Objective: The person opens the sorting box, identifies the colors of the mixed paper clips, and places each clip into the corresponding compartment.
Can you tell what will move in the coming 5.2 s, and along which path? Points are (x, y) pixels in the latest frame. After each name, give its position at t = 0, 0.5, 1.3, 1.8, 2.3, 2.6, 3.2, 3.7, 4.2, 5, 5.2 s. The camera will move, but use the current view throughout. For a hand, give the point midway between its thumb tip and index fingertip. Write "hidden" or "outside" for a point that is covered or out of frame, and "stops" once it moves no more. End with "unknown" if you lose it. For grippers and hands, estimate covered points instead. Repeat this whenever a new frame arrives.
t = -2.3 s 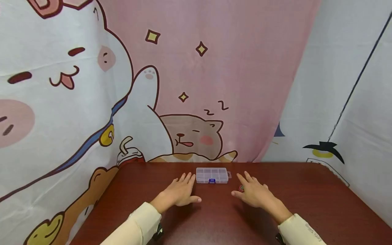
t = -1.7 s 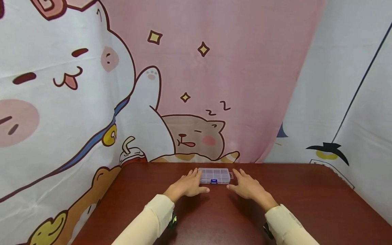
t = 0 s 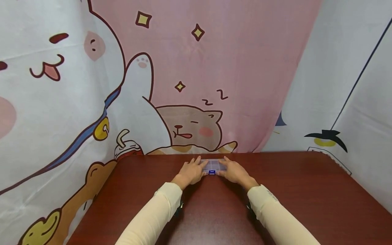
left hand: (212, 167) (212, 167) (211, 172) stops

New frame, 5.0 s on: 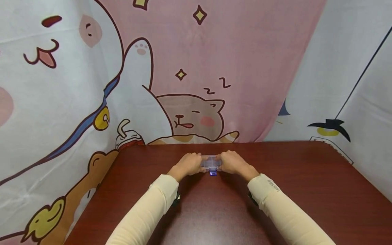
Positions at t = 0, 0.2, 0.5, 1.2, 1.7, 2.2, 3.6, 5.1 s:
left hand: (212, 165) (212, 166) (212, 166) (212, 164) (205, 159) (205, 162) unknown
right hand: (221, 166) (221, 165) (221, 165) (221, 164) (220, 164) (220, 163) (221, 153) (224, 142)

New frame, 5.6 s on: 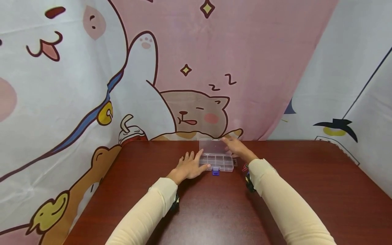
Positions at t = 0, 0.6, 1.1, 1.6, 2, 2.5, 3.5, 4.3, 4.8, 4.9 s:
green paper clip: hidden (258, 173) (258, 173) (258, 173) (258, 173) (257, 173) hidden (261, 172) (247, 158) (244, 156)
right hand: (229, 139) (238, 139) (241, 144) (260, 156) (265, 168) (263, 172) (264, 172) (264, 171) (250, 158) (247, 155)

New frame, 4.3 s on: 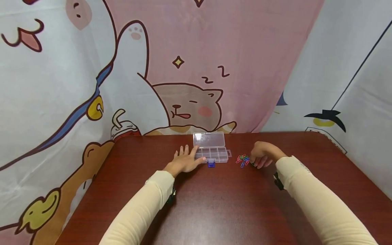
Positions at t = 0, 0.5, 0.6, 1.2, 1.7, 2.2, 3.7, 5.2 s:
green paper clip: (255, 164) (241, 151) (238, 149) (225, 148) (221, 149) stops
right hand: (257, 163) (244, 150) (241, 148) (232, 144) (229, 144) (232, 144) (252, 157) (253, 159)

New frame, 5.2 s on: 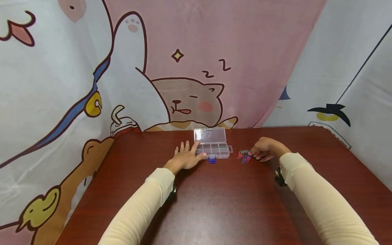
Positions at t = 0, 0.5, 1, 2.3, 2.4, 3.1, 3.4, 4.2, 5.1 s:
blue paper clip: (249, 153) (249, 153) (244, 149) (227, 153) stops
right hand: (255, 155) (254, 155) (251, 151) (234, 150) (234, 150) (234, 150) (235, 149) (252, 151) (256, 156)

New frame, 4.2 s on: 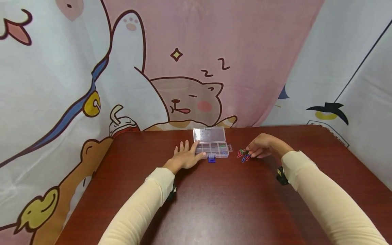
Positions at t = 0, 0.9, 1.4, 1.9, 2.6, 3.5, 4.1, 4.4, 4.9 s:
blue paper clip: hidden (249, 155) (250, 155) (250, 155) (249, 153) (236, 144) (226, 148) (224, 152) (224, 152)
right hand: (251, 150) (255, 155) (255, 156) (255, 155) (255, 154) (243, 145) (233, 145) stops

